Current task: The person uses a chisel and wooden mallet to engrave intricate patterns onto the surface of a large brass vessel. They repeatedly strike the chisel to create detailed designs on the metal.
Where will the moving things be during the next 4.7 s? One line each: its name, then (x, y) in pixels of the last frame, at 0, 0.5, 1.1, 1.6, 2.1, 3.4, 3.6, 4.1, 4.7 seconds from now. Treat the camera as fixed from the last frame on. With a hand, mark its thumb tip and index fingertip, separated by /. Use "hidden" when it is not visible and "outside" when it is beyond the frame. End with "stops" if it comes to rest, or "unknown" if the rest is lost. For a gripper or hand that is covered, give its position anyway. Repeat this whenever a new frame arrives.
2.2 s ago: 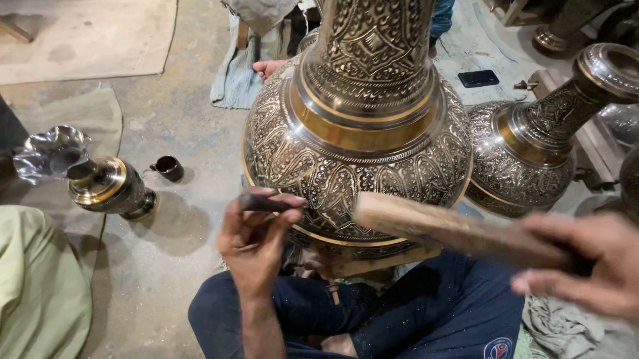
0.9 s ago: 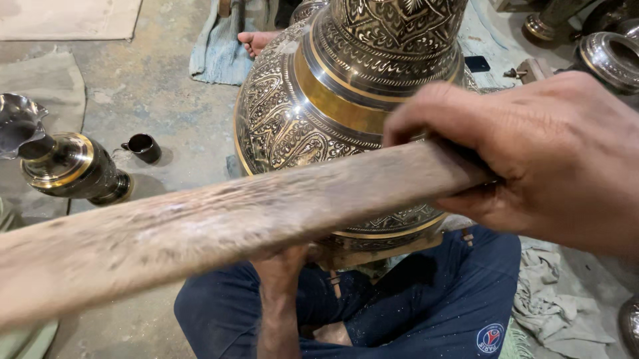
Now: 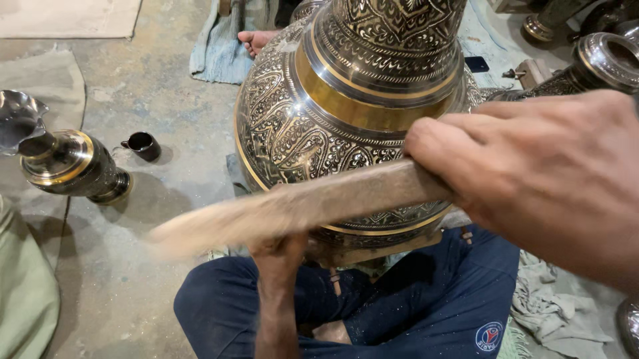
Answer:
metal chisel: hidden (295, 199) (306, 195) (317, 191) hidden (309, 194) (310, 195) (313, 198) hidden
flat wooden mallet stick: (324, 199) (269, 250) (344, 210) (421, 163) (360, 189) (333, 225) (339, 221) (300, 258) (338, 217)
left hand: (303, 202)/(287, 185) (303, 217)/(298, 190) (305, 199)/(296, 181) (320, 194)/(325, 177) (309, 201)/(314, 183) (330, 209)/(323, 181) (334, 210)/(334, 198) (334, 197)/(324, 187) (295, 217)/(297, 183)
right hand: (432, 177)/(430, 151) (436, 189)/(438, 162) (469, 190)/(469, 165) (499, 218)/(499, 166) (462, 224)/(452, 165) (445, 228)/(435, 175) (453, 215)/(434, 162) (431, 214)/(419, 169) (464, 206)/(456, 173)

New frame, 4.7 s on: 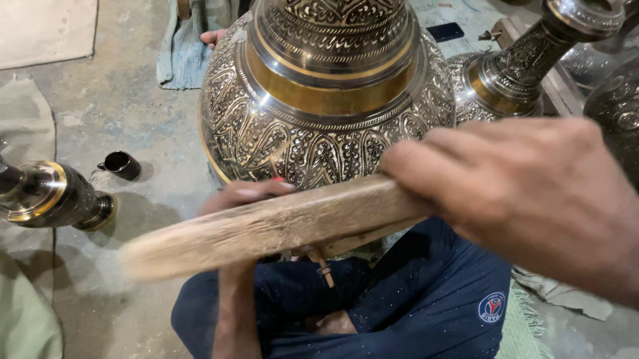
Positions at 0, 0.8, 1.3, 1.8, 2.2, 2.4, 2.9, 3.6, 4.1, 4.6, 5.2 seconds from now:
flat wooden mallet stick: (300, 219) (309, 199) (330, 188) (341, 192) (321, 208) (308, 224) (319, 198) (366, 234) (378, 231) (366, 224) (362, 237)
left hand: (256, 226)/(256, 191) (298, 204)/(291, 188) (294, 202)/(288, 183) (303, 195)/(294, 179) (302, 194)/(293, 181) (295, 196)/(285, 183) (291, 211)/(284, 203) (309, 199)/(290, 186) (307, 197)/(291, 187) (307, 199)/(294, 192) (307, 194)/(298, 197)
right hand: (424, 189)/(410, 157) (464, 219)/(441, 168) (449, 168)/(445, 131) (446, 169)/(437, 132) (462, 173)/(462, 146) (453, 180)/(450, 144) (434, 183)/(422, 130) (428, 186)/(419, 154) (431, 179)/(427, 150) (442, 173)/(439, 143) (457, 205)/(445, 173)

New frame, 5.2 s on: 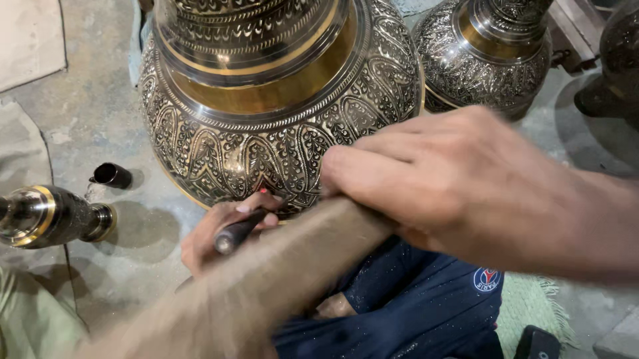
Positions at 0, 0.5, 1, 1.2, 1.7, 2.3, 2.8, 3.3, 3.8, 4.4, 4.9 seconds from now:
flat wooden mallet stick: (275, 274) (277, 269) (303, 266) (253, 248) (243, 247) (259, 244) (301, 220) (275, 234) (287, 204) (275, 240) (307, 219)
left hand: (254, 211)/(251, 212) (274, 216)/(258, 206) (268, 211)/(245, 201) (270, 209)/(239, 197) (267, 224)/(222, 209) (275, 231)/(226, 215) (273, 226)/(226, 210) (270, 218)/(229, 203) (250, 224)/(217, 219) (262, 229)/(211, 217) (258, 225)/(234, 217)
right hand: (387, 215)/(363, 184) (348, 192)/(333, 163) (313, 187)/(333, 172) (348, 164)/(358, 140) (369, 164)/(384, 144) (319, 174)/(361, 155) (345, 169)/(380, 154) (356, 157)/(363, 142) (327, 136)/(371, 128) (333, 167)/(369, 153) (337, 147)/(365, 136)

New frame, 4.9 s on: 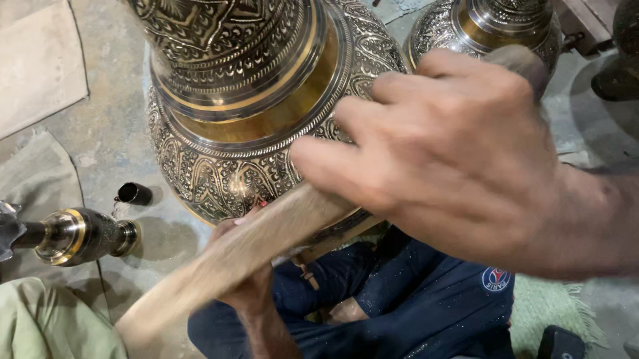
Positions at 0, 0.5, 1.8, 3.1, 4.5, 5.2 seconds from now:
metal chisel: hidden hidden (344, 179) hidden (327, 195) (313, 198)
flat wooden mallet stick: (280, 227) (255, 248) (382, 138) (374, 178) (401, 230) (403, 227)
left hand: (262, 229)/(239, 222) (260, 228)/(237, 221) (345, 180)/(339, 161) (326, 194)/(325, 183) (320, 202)/(328, 180) (315, 188)/(321, 174)
right hand: (304, 157)/(331, 144) (307, 163)/(316, 149) (511, 169)/(513, 115) (486, 152)/(486, 124) (495, 175)/(501, 155) (478, 163)/(475, 149)

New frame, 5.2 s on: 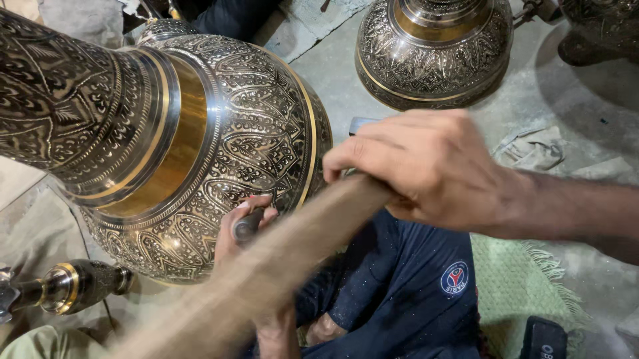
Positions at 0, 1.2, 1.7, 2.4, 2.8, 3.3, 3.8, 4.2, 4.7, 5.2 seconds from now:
metal chisel: (251, 222) hidden (255, 222) (278, 211) (275, 212) (266, 213) (257, 215) (260, 209) (264, 203) (267, 198)
flat wooden mallet stick: (275, 261) (232, 244) (270, 267) (302, 238) (309, 245) (258, 201) (282, 153) (275, 211) (272, 203) (287, 231)
left hand: (248, 214)/(259, 196) (271, 227)/(255, 219) (269, 222)/(258, 201) (295, 222)/(281, 202) (280, 221)/(275, 208) (255, 224)/(253, 222) (253, 215)/(251, 199) (263, 220)/(254, 199) (256, 229)/(256, 232) (266, 223)/(259, 201)
right hand: (356, 181)/(338, 173) (369, 205)/(357, 175) (373, 193)/(367, 182) (383, 181)/(373, 168) (379, 186)/(366, 168) (367, 183)/(365, 169) (366, 164)/(350, 127) (364, 170)/(350, 160) (369, 184)/(361, 166) (362, 164)/(358, 151)

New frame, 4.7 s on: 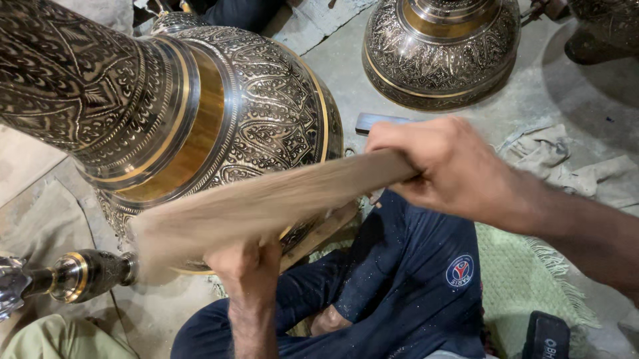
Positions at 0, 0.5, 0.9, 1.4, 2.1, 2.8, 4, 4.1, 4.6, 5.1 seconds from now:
large engraved brass vase: (186, 130) (186, 130) (186, 130) (186, 130) (186, 130) (186, 130) (186, 130) (186, 130) (230, 140) (243, 140)
metal chisel: (274, 198) (276, 193) (256, 211) (258, 210) hidden hidden (105, 270) (108, 272) (171, 212) hidden
flat wooden mallet stick: (285, 197) (300, 224) (271, 165) (260, 175) (268, 200) (292, 184) (418, 264) (419, 286) (385, 280) (385, 280)
left hand: (265, 224)/(265, 227) (274, 218)/(268, 196) (262, 212)/(250, 204) (264, 208)/(256, 190) (266, 219)/(266, 214) (276, 221)/(280, 208) (129, 262)/(91, 267) (131, 265)/(108, 267) (159, 220)/(191, 203) (176, 255)/(209, 234)
right hand: (380, 181)/(374, 163) (375, 161)/(372, 147) (378, 143)/(371, 131) (361, 137)/(354, 130) (379, 169)/(354, 151) (391, 167)/(377, 157) (467, 265)/(442, 251) (471, 299)/(451, 275) (389, 113)/(377, 117) (368, 71)/(356, 80)

